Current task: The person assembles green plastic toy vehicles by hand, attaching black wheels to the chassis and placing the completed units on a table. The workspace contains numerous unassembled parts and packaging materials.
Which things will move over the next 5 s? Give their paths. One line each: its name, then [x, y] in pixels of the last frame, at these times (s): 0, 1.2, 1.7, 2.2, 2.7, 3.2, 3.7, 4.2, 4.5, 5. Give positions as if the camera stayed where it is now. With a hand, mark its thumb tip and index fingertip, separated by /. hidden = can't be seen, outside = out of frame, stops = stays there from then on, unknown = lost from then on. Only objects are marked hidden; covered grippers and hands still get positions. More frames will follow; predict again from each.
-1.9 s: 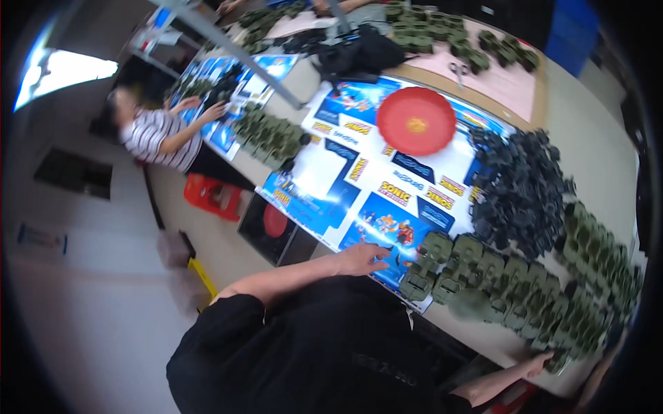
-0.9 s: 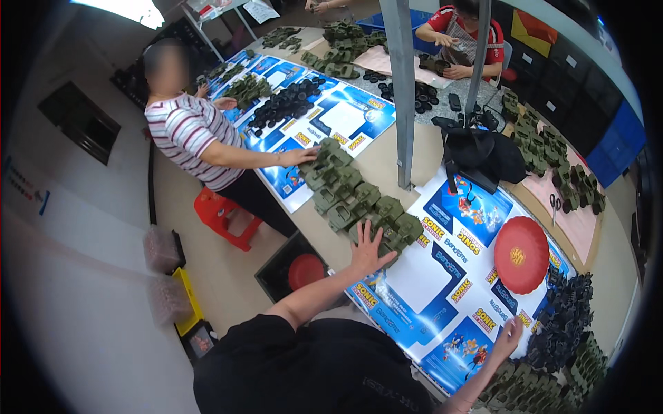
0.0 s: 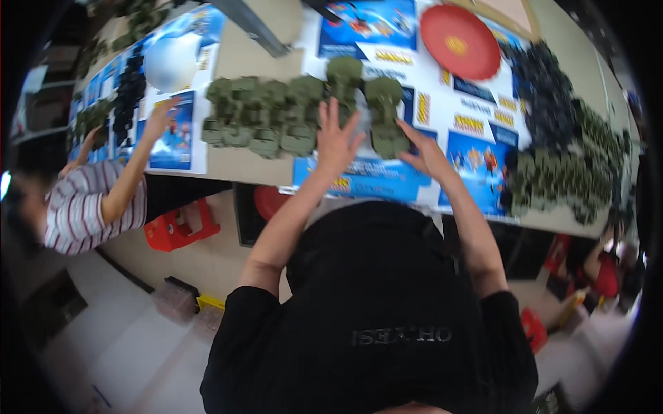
green toy vehicle: [385, 116] [391, 142] [390, 181] [357, 214] [393, 211] [446, 197] [456, 200] [450, 199] [454, 192] [451, 185]
black plastic bumper piece: hidden hidden hidden hidden [480, 105] [475, 157] [480, 187] [491, 195] [510, 148] [480, 167]
left hand: [362, 136]/[358, 114] [403, 138]/[382, 120] [390, 152]/[394, 150] [343, 183]/[361, 176] [397, 200]/[393, 176] [439, 217]/[433, 154] [432, 223]/[451, 154] [420, 225]/[445, 159] [435, 218]/[441, 158] [441, 216]/[443, 155]
right hand: [403, 156]/[400, 121] [535, 122]/[539, 121] [532, 118]/[540, 120] [531, 106]/[536, 110] [480, 104]/[475, 89] [475, 179]/[469, 131] [486, 216]/[484, 166] [491, 217]/[496, 161] [536, 147]/[504, 116] [488, 185]/[483, 140]

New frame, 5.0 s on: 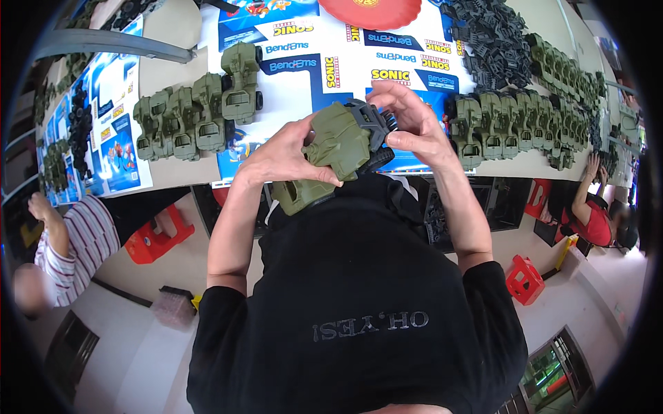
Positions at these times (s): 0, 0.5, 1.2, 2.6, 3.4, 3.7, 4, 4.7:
green toy vehicle: [327, 153] [346, 177] [340, 205] [368, 249] [454, 139] [447, 128] stops
green toy vehicle: [241, 83] [241, 83] [241, 83] [241, 83] [241, 83] [241, 83] [238, 80] [288, 103]
black plastic bumper piece: [374, 122] [380, 117] [387, 128] hidden hidden hidden hidden hidden
left hand: [339, 185]/[339, 118] [361, 184]/[341, 126] [367, 185]/[356, 137] [325, 248]/[351, 204] [431, 136]/[406, 110] [343, 115]/[334, 107] [249, 82]/[222, 79] [304, 107]/[272, 81]
right hand: [387, 140]/[373, 90] [390, 78]/[358, 107] [377, 78]/[358, 116] [376, 239]/[349, 217] [470, 63]/[473, 61] [467, 37]/[462, 18] [465, 23]/[465, 15] [414, 113]/[398, 100]

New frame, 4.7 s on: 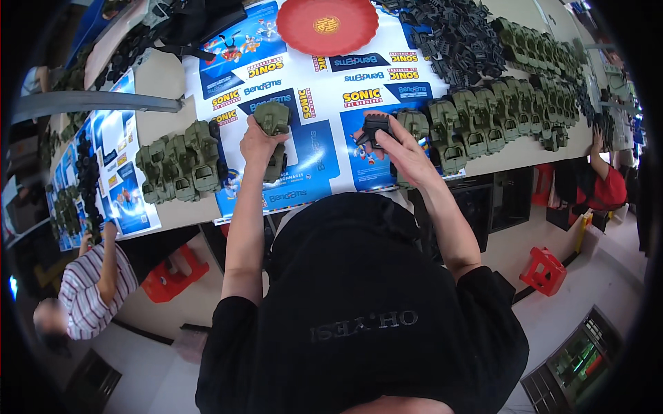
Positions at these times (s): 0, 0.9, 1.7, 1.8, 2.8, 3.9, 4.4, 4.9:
green toy vehicle: [272, 139] [315, 208] [327, 202] [327, 201] [322, 211] [313, 201] [318, 204] [322, 206]
black plastic bumper piece: [375, 130] [365, 135] [369, 132] [368, 132] [364, 162] [368, 147] [374, 147] [372, 151]
left hand: [288, 140]/[256, 119] [346, 219]/[318, 164] [360, 210]/[324, 152] [360, 209]/[324, 153] [344, 232]/[342, 175] [351, 205]/[330, 158] [354, 213]/[333, 163] [358, 215]/[335, 163]
right hand: [379, 129]/[365, 119] [388, 118]/[345, 116] [384, 137]/[356, 118] [383, 137]/[356, 118] [374, 148]/[355, 147] [374, 122]/[345, 133] [377, 112]/[346, 137] [375, 115]/[343, 143]

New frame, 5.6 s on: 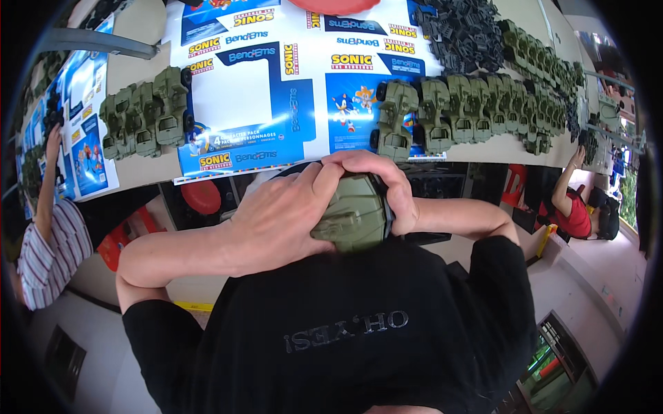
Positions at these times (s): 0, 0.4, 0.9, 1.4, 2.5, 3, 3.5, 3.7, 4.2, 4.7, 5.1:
green toy vehicle: [340, 212] [350, 226] [332, 121] [367, 88] stops
green toy vehicle: [171, 107] [171, 107] [171, 107] [171, 107] [217, 113] [294, 128] [308, 157] [315, 160] [320, 164] [314, 160] [307, 168]
black plastic bumper piece: [386, 210] [377, 223] hidden hidden hidden hidden hidden hidden hidden hidden hidden
black plastic bumper piece: hidden hidden hidden hidden [347, 97] [331, 108] [354, 132] [360, 131] [371, 132] [356, 128] [351, 138]
left hand: [328, 236]/[332, 163] [318, 242]/[327, 181] [337, 126]/[312, 90] [336, 103]/[311, 85] [240, 122]/[216, 78] [311, 161]/[295, 91] [317, 196]/[300, 122] [323, 198]/[297, 124] [323, 193]/[297, 129] [325, 191]/[297, 132] [315, 195]/[289, 142]
right hand: [391, 180]/[339, 157] [383, 207]/[334, 182] [386, 79]/[384, 70] [431, 32]/[426, 21] [367, 74]/[352, 83] [352, 87]/[343, 82] [364, 81]/[336, 115] [375, 79]/[344, 112] [391, 77]/[365, 110] [351, 85]/[338, 114] [346, 85]/[305, 113]

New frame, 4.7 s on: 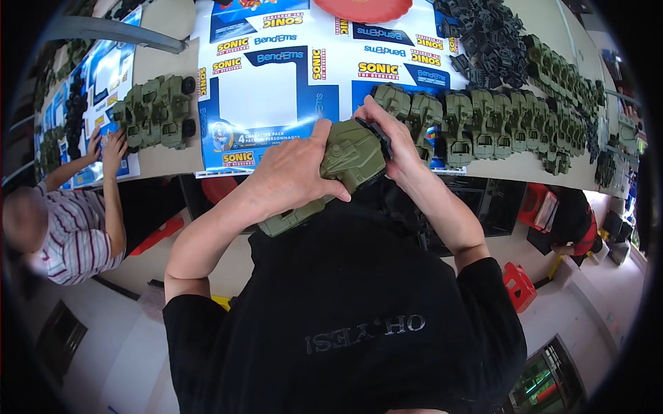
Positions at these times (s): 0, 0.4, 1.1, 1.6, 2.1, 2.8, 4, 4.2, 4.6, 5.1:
green toy vehicle: [337, 168] [327, 174] [318, 215] [327, 200] [330, 205] [299, 183] [303, 172] [304, 157] [311, 149] [337, 119]
black plastic bumper piece: [379, 138] [374, 147] [366, 211] [376, 203] [368, 204] [338, 147] [328, 137] [326, 116] [324, 98] hidden
left hand: [344, 197]/[321, 138] [335, 201]/[312, 147] [299, 215]/[306, 178] [323, 214]/[316, 170] [309, 217]/[309, 175] [287, 208]/[316, 172] [295, 174]/[324, 167] [267, 160]/[324, 154] [263, 131]/[320, 153] [340, 122]/[307, 97]
right hand: [377, 94]/[362, 123] [371, 95]/[330, 120] [361, 161]/[316, 171] [358, 145]/[315, 162] [350, 145]/[315, 164] [325, 89]/[289, 132] [342, 74]/[295, 99] [346, 70]/[304, 89] [333, 109]/[316, 85] [458, 58]/[458, 54]

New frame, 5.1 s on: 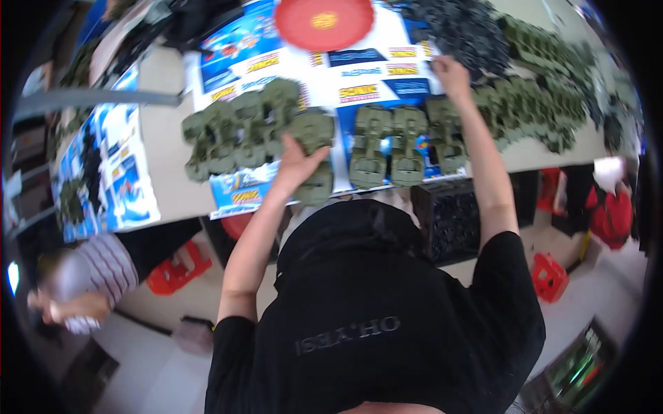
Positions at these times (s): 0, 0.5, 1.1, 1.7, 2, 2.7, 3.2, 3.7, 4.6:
green toy vehicle: [313, 153] [304, 129] stops
green toy vehicle: [281, 109] [281, 109] [269, 95] [299, 182] [319, 206] [298, 198] [294, 192] [297, 200] [320, 215]
black plastic bumper piece: hidden hidden [422, 85] [323, 151] [340, 184] [358, 155] [353, 155] [358, 150] [368, 206]
left hand: [330, 150]/[298, 132] [329, 121]/[301, 113] [291, 102]/[274, 100] [313, 227]/[311, 152] [312, 244]/[324, 186] [304, 233]/[301, 205] [321, 211]/[305, 186] [333, 207]/[310, 186] [329, 244]/[315, 183]
right hand: [435, 62]/[435, 58] [430, 65]/[433, 54] [429, 73]/[418, 73] [333, 172]/[321, 134] [356, 199]/[330, 163] [371, 155]/[347, 139] [358, 178]/[345, 135] [373, 163]/[353, 139] [363, 147]/[343, 164]

